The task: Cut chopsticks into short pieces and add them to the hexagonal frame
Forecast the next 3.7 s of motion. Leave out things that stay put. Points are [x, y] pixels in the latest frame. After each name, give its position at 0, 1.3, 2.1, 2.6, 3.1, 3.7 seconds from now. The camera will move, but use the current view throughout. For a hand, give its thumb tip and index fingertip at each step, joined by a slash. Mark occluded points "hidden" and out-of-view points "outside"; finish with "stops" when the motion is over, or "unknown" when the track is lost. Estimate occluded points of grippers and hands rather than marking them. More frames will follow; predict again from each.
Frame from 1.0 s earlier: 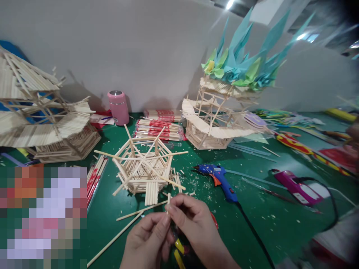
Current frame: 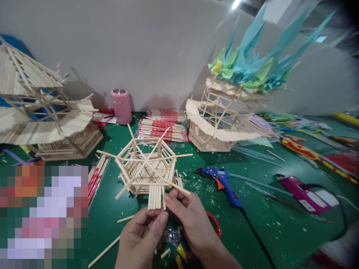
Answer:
left hand: [166, 212]/[164, 214] [154, 208]/[160, 214] [156, 207]/[161, 213] [156, 207]/[160, 213] [156, 206]/[162, 213] [152, 207]/[161, 212]

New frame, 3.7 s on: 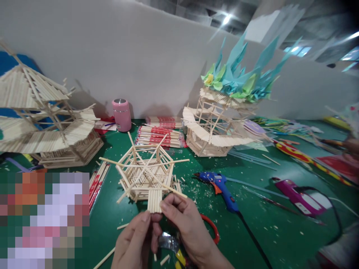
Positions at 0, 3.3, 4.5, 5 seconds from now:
long wooden chopstick: [107, 256] [163, 246] [162, 247] [135, 247]
left hand: [151, 211]/[160, 216] [168, 213]/[169, 228] [167, 212]/[169, 221] unknown
right hand: [159, 203]/[164, 214] [162, 201]/[166, 217] [168, 202]/[166, 219] [211, 259]/[193, 227]

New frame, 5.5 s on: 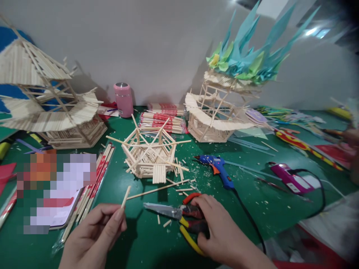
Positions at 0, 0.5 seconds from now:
long wooden chopstick: [122, 208] [127, 200]
left hand: [126, 211]/[121, 211] [130, 201]/[130, 210]
right hand: [209, 234]/[190, 211] [185, 245]/[180, 207]

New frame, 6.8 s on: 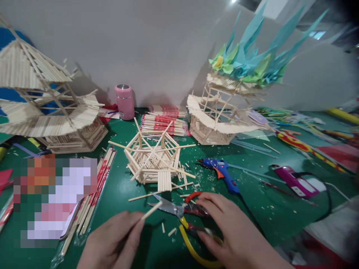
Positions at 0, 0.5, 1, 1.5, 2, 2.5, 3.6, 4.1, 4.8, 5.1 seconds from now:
scissors with red and yellow handles: [180, 211] [181, 210] [181, 210] [181, 210] [181, 210] [181, 210] [189, 213] [183, 227] [179, 232] [178, 233]
long wooden chopstick: [134, 226] [122, 248] [121, 242] [110, 231] [116, 234] [123, 237] stops
short chopstick piece: hidden hidden hidden [162, 240] [169, 220] [175, 223] [140, 207] [141, 209] [137, 210] [136, 211]
right hand: [203, 229]/[194, 202] [168, 228]/[171, 234] [165, 218]/[164, 228] [161, 228]/[162, 251] [171, 211]/[161, 219] [175, 221]/[163, 225] [210, 211]/[200, 207] [192, 260]/[178, 221] outside/[177, 219] outside/[178, 222]

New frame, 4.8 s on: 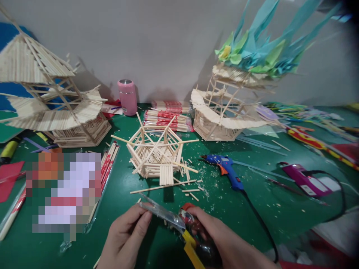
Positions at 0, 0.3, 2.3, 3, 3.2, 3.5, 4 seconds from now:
scissors with red and yellow handles: [181, 225] [180, 226] [191, 206] [190, 209] [190, 208] [198, 211] [182, 217]
short chopstick piece: [139, 203] [139, 203] [177, 218] [165, 206] [157, 203] [147, 200] [144, 202]
left hand: [151, 212]/[160, 206] [151, 214]/[161, 213] [181, 217]/[180, 232] [169, 204]/[166, 219] [159, 202]/[159, 212] [147, 202]/[150, 206] [147, 205]/[154, 207]
right hand: outside/[179, 213] [196, 263]/[180, 216] [178, 214]/[174, 222] [225, 229]/[203, 200] [224, 230]/[203, 203] [221, 233]/[201, 211] [201, 253]/[184, 202]

